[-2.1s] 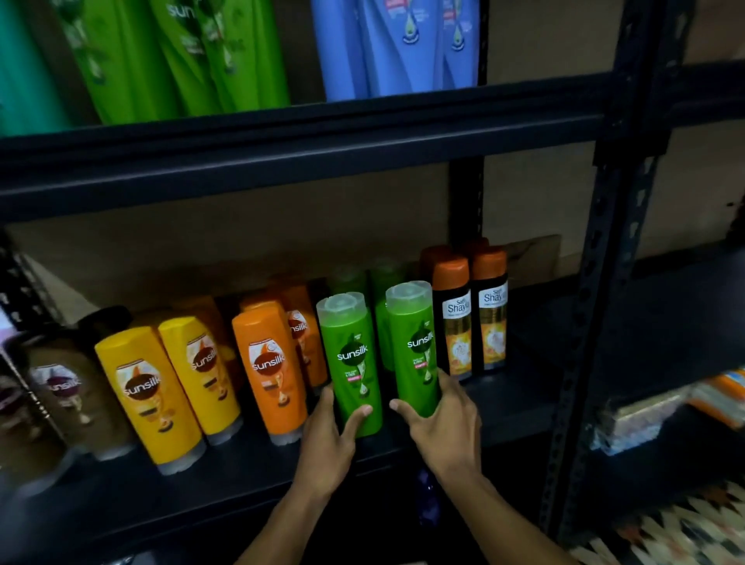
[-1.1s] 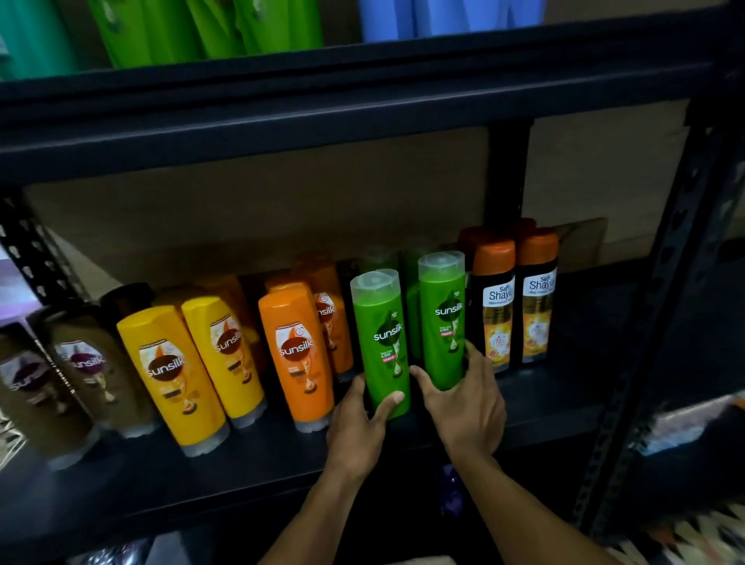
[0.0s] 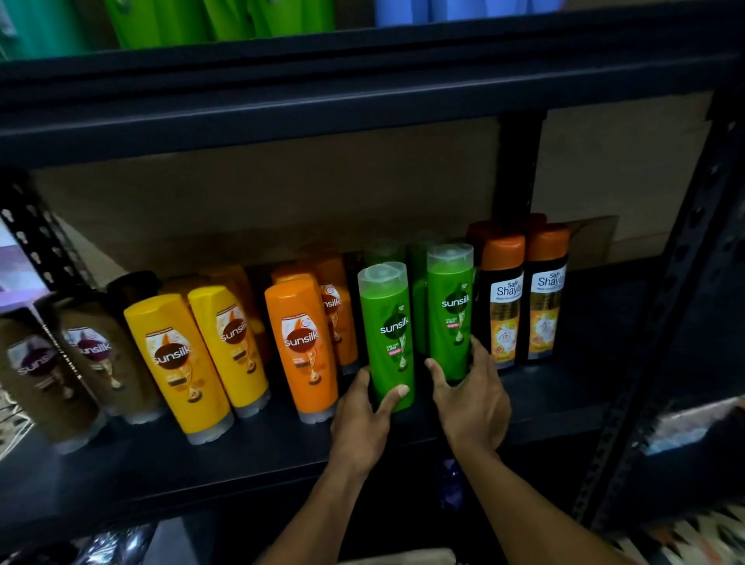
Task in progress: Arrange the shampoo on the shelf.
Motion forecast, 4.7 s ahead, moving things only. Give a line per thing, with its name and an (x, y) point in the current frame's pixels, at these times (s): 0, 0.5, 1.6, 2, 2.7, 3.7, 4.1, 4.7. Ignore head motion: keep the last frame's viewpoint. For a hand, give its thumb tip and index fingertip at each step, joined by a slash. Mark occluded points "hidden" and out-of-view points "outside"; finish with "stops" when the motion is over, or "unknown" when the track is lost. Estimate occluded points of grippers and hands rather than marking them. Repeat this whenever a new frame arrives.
green Sunsilk shampoo bottle: (388, 335) (389, 332) (398, 318) stops
green Sunsilk shampoo bottle: (451, 311) (449, 311) (448, 311) (448, 310) (448, 310) (444, 278) stops
orange Sunsilk bottle: (303, 348) (303, 348) (303, 348) (303, 348) (303, 348) (303, 348) (307, 342) (326, 349)
orange Sunsilk bottle: (291, 271) (291, 271) (291, 271) (291, 271) (291, 271) (291, 271) (291, 271) (298, 327)
left hand: (408, 382)/(387, 363) (403, 382)/(383, 354) (407, 365)/(389, 343) (408, 364)/(390, 345) (408, 364)/(390, 343) (284, 435)/(281, 402) (250, 402)/(251, 376) (316, 376)/(289, 347)
right hand: (429, 358)/(475, 337) (430, 362)/(476, 336) (435, 364)/(472, 340) (435, 365)/(472, 341) (436, 366)/(472, 342) (343, 439)/(368, 388) (281, 405)/(340, 356) (305, 414)/(345, 377)

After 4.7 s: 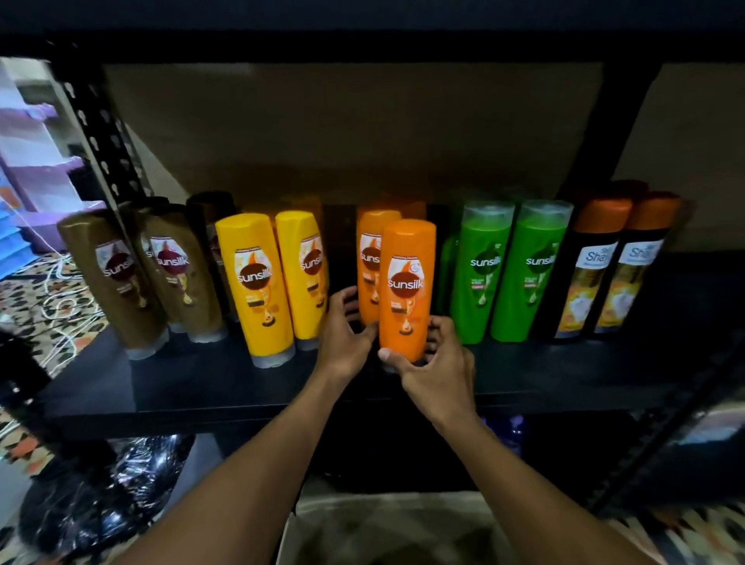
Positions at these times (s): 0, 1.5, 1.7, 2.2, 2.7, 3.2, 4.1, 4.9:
orange Sunsilk bottle: (406, 291) (611, 300) stops
orange Sunsilk bottle: (375, 268) (540, 301) stops
orange Sunsilk bottle: hidden hidden hidden (381, 246) (385, 241) (369, 252) (358, 257) (363, 256)
left hand: (383, 319)/(356, 289) (517, 374)/(478, 334) (438, 358)/(417, 330) (364, 292)/(358, 273) (390, 277)/(366, 260) (380, 289)/(356, 267) (383, 292)/(339, 270) (384, 291)/(344, 268)
right hand: (378, 352)/(419, 322) (583, 385)/(642, 356) (501, 389)/(522, 357) (376, 323)/(423, 286) (382, 311)/(417, 295) (379, 314)/(422, 291) (389, 301)/(432, 284) (393, 295)/(436, 280)

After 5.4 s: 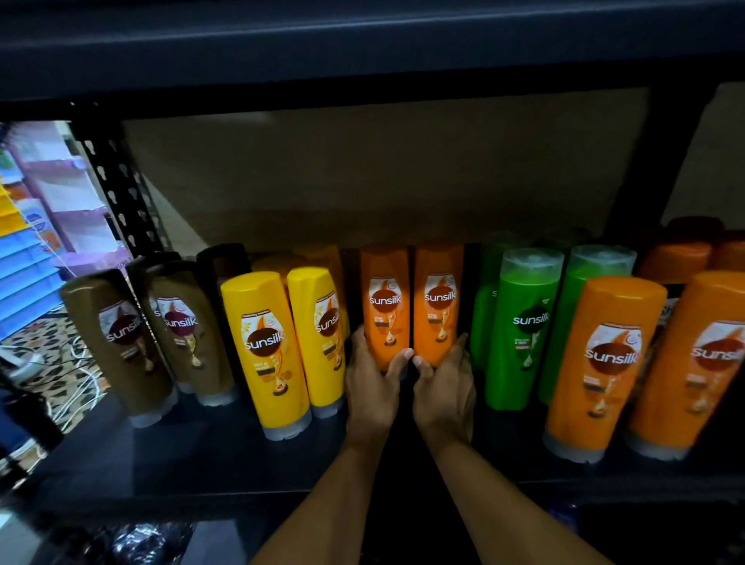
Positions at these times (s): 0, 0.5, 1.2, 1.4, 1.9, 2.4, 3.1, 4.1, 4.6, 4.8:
orange Sunsilk bottle: (693, 363) (693, 363) (693, 363) (693, 363) (693, 363) (689, 363) (471, 366) (452, 336) stops
orange Sunsilk bottle: (604, 367) (604, 367) (604, 367) (604, 367) (604, 367) (596, 368) (401, 371) (387, 343) stops
orange Sunsilk bottle: (438, 306) (438, 306) (440, 252) stops
orange Sunsilk bottle: (387, 309) (387, 308) (384, 256) stops
left hand: (410, 348)/(366, 321) (409, 350)/(367, 322) (398, 401)/(359, 357) (400, 437)/(376, 391) (603, 457)/(530, 382) (623, 442)/(559, 385) (429, 431)/(384, 380) (414, 393)/(372, 358) stops
right hand: (419, 350)/(469, 332) (419, 351)/(468, 332) (428, 412)/(464, 364) (448, 457)/(455, 400) (665, 462)/(726, 429) (633, 421)/(701, 397) (431, 440)/(474, 397) (422, 391)/(461, 365) stops

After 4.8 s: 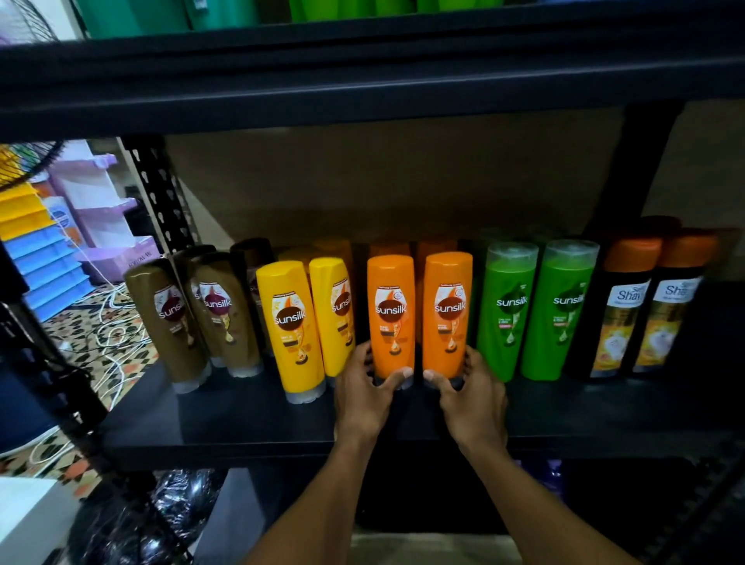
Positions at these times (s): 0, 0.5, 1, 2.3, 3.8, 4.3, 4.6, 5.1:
yellow Sunsilk bottle: (291, 331) (291, 331) (291, 331) (291, 331) (353, 358) (472, 350) (480, 345) (488, 345)
yellow Sunsilk bottle: (333, 318) (333, 318) (333, 318) (333, 318) (418, 355) (560, 347) (559, 344) (554, 405)
left hand: (411, 365)/(378, 337) (411, 366)/(379, 339) (411, 365)/(380, 340) (354, 406)/(332, 376) (365, 415)/(354, 375) (482, 407)/(465, 365) (491, 401)/(476, 364) (427, 440)/(404, 392)
right hand: (421, 368)/(457, 346) (423, 369)/(457, 347) (423, 368)/(457, 346) (409, 421)/(426, 389) (374, 422)/(427, 384) (518, 411)/(558, 384) (520, 411)/(566, 383) (484, 452)/(520, 413)

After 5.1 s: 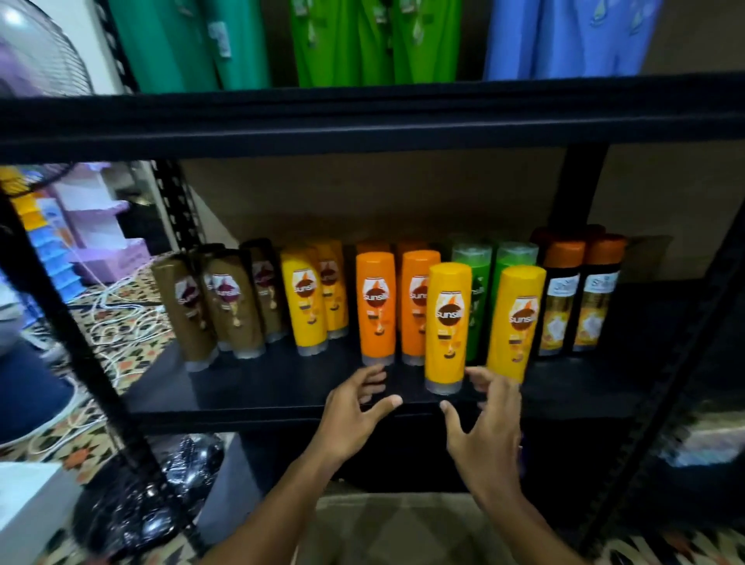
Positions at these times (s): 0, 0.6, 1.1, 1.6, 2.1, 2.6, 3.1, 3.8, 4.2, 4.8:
yellow Sunsilk bottle: (305, 299) (301, 295) (284, 297) (281, 298) (285, 294) (286, 290) (284, 290) (286, 291) (291, 290) (293, 288)
left hand: (400, 398)/(383, 363) (314, 338)/(285, 311) (295, 334)/(278, 315) (296, 332)/(277, 313) (298, 327)/(282, 307) (303, 327)/(284, 308) (299, 324)/(280, 308) (305, 322)/(283, 306) stops
right hand: (443, 405)/(469, 372) (323, 366)/(342, 317) (305, 326)/(346, 299) (307, 328)/(343, 313) (310, 331)/(344, 313) (312, 328)/(347, 309) (315, 325)/(347, 308) stops

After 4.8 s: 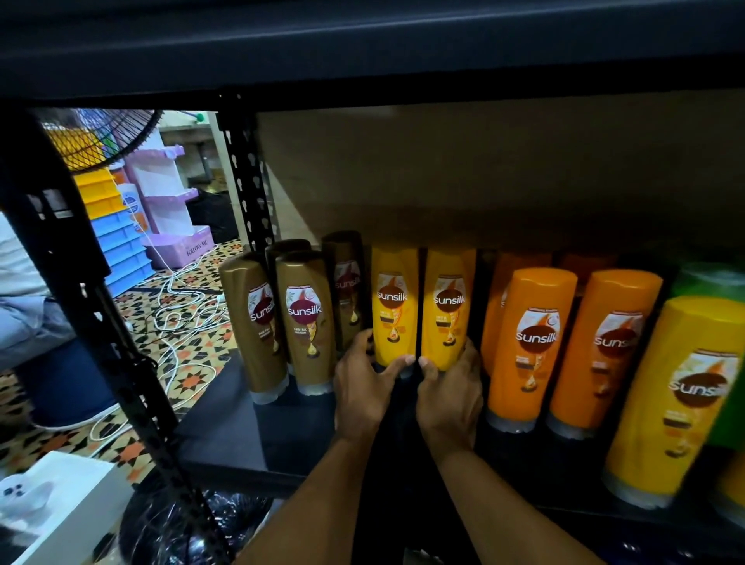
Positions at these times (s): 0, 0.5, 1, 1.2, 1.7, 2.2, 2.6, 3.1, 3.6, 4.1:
yellow Sunsilk bottle: (678, 400) (678, 400) (678, 400) (678, 400) (678, 400) (678, 400) (678, 400) (678, 400) (658, 391) (522, 408)
yellow Sunsilk bottle: (733, 487) (733, 487) (733, 487) (733, 487) (733, 487) (733, 487) (733, 487) (733, 487) outside (628, 418)
left hand: (411, 356)/(380, 328) (409, 356)/(379, 329) (408, 355)/(377, 327) (408, 356)/(377, 328) (410, 356)/(379, 329) (412, 370)/(377, 336) (412, 439)/(374, 394) (661, 518)/(587, 428) (696, 481)/(621, 406) (553, 488)/(502, 418)
right hand: (425, 354)/(467, 339) (417, 358)/(467, 339) (421, 361)/(466, 343) (421, 361)/(467, 342) (421, 362)/(468, 343) (429, 381)/(475, 353) (451, 462)/(467, 395) outside outside (605, 496)/(638, 441)

